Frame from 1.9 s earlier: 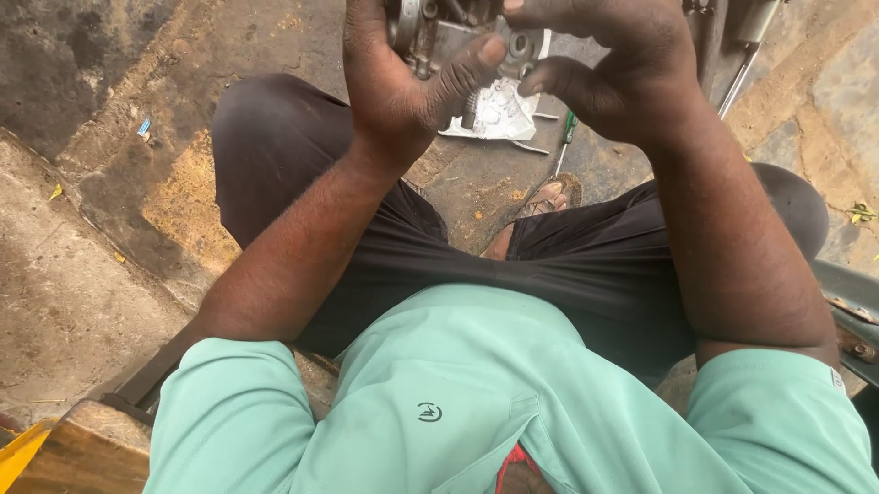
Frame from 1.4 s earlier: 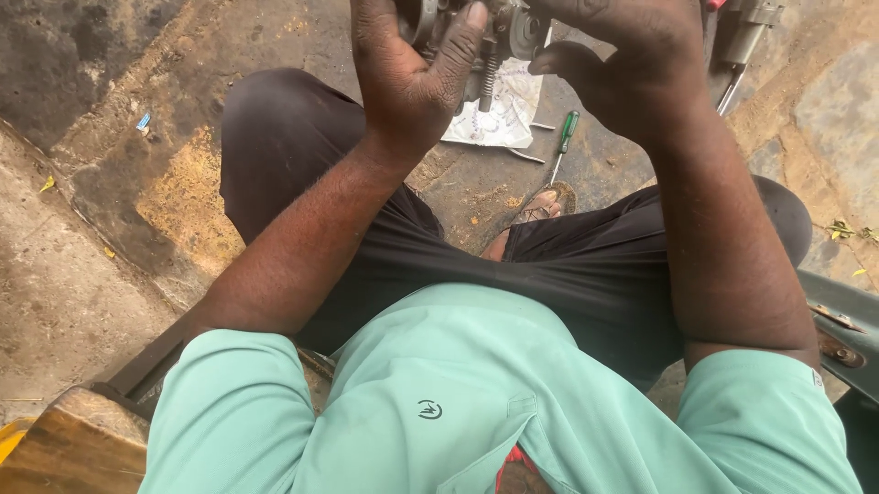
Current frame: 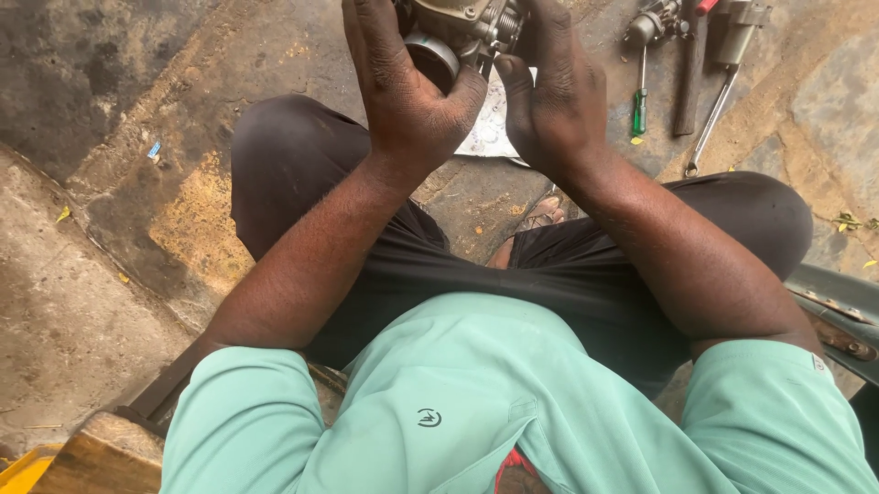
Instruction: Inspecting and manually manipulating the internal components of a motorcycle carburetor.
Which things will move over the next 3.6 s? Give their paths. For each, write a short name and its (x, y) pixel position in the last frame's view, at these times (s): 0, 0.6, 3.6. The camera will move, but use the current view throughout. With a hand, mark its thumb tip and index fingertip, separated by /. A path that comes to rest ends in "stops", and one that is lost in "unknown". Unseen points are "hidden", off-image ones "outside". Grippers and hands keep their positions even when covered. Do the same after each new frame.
metal motorcycle carburetor: (460, 27) (454, 27) (461, 97)
coiled metal return spring: (508, 23) (491, 29) hidden
left hand: (475, 54)/outside (466, 48)/outside (405, 28)/(486, 54)
right hand: (504, 54)/outside (507, 55)/outside (518, 88)/(522, 60)

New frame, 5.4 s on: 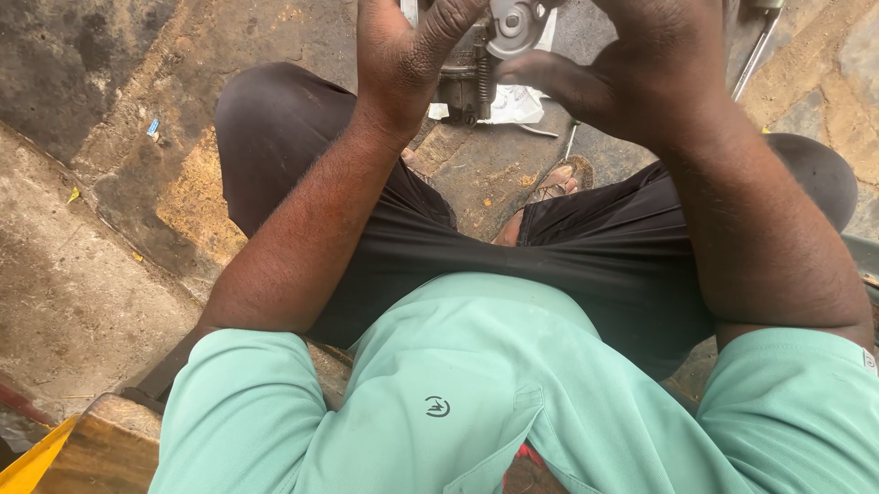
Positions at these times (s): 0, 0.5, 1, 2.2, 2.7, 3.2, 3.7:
round metal throttle pulley: hidden (522, 17) hidden (522, 21) (525, 20) (532, 8) (551, 7)
left hand: (463, 20)/outside (461, 15)/outside outside/(437, 19) (501, 22)/(476, 17) outside/(477, 25) outside/(472, 21) outside/(470, 22)

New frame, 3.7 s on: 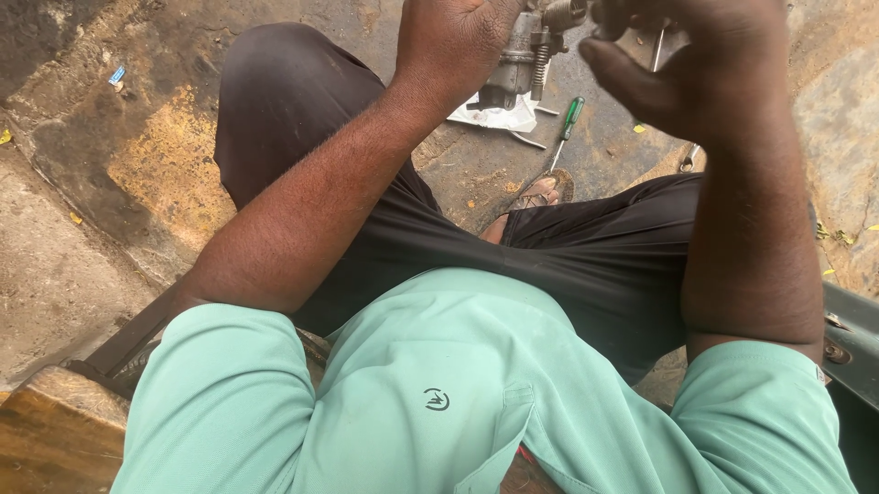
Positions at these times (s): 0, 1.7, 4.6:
coiled metal return spring: (563, 14) (578, 9) (576, 32)
left hand: outside/(508, 19) outside/(502, 10) (507, 13)/(508, 0)
right hand: (590, 51)/(611, 39) (606, 14)/(615, 1) (600, 26)/(596, 30)

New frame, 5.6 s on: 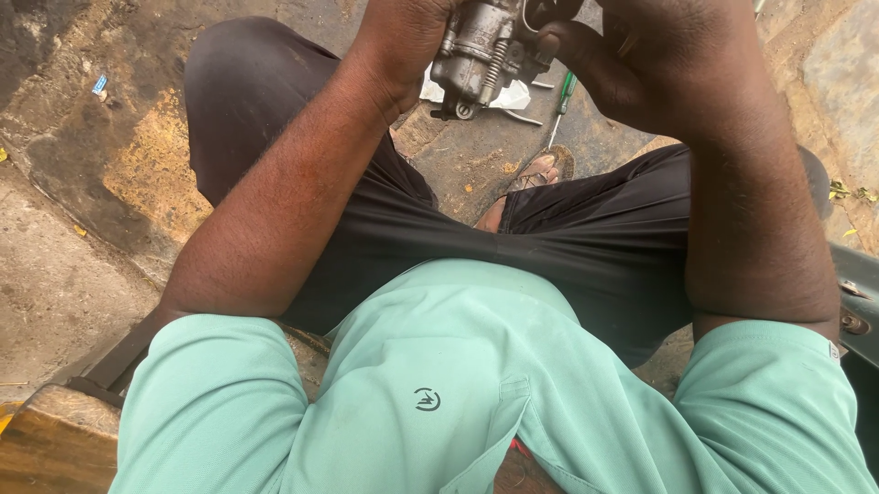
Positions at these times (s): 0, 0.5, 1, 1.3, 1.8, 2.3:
metal motorcycle carburetor: (481, 48) (488, 82) (491, 82) (485, 80) (489, 78) (492, 50)
coiled metal return spring: (538, 16) (529, 50) (533, 45) (535, 35) (542, 41) (549, 28)
left hand: outside/(480, 2) (500, 11)/(518, 21) (502, 12)/(522, 24) (502, 8)/(520, 16) (506, 8)/(519, 22) outside/(485, 7)
right hand: (560, 42)/(570, 26) (572, 46)/(551, 26) (564, 56)/(547, 41) (565, 58)/(554, 33) (556, 75)/(555, 38) (569, 46)/(564, 39)

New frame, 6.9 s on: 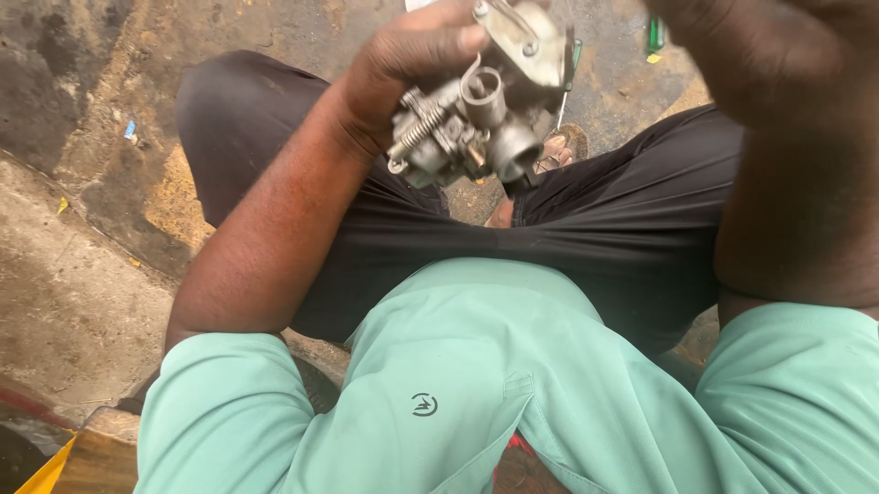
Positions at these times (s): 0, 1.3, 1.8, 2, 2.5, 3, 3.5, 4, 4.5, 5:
metal motorcycle carburetor: (481, 99) (489, 104) (476, 49) (486, 50) (480, 41) (476, 39) (477, 41) (482, 43) stops
coiled metal return spring: (482, 88) (497, 86) (517, 6) outside outside outside (508, 4) (510, 1) outside (536, 22)
left hand: (473, 37)/(525, 36) (481, 49)/(541, 18) outside outside (460, 3)/outside outside outside outside (467, 1)/outside (486, 15)/outside

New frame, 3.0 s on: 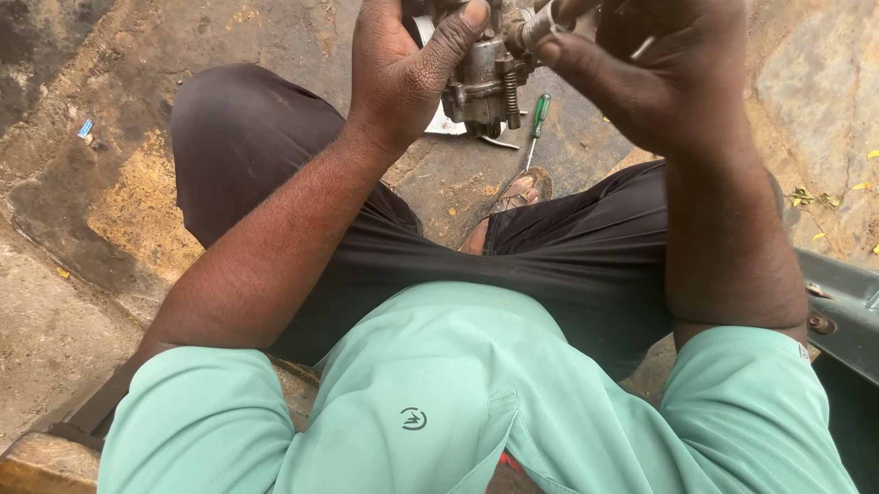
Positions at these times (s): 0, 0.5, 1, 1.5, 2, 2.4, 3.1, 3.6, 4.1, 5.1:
metal motorcycle carburetor: (483, 62) (483, 63) (486, 66) (488, 65) (494, 68) (493, 46) (481, 32) (471, 29) (471, 27) (468, 34)
coiled metal return spring: (541, 26) (522, 33) (523, 30) (540, 31) (547, 51) (535, 20) hidden hidden hidden hidden
left hand: (476, 22)/(458, 1) (477, 19)/(459, 7) (482, 23)/(457, 10) (481, 26)/(462, 7) (498, 40)/(473, 10) (479, 30)/outside (490, 27)/outside (500, 32)/outside (492, 20)/outside (465, 2)/outside
right hand: (558, 41)/(571, 14) (528, 61)/(545, 41) (536, 47)/(553, 24) (555, 74)/(558, 12) (560, 74)/(558, 23) (537, 51)/(544, 17) outside (538, 13)/(549, 15) (550, 36)/(562, 35) (528, 18)/(523, 4)

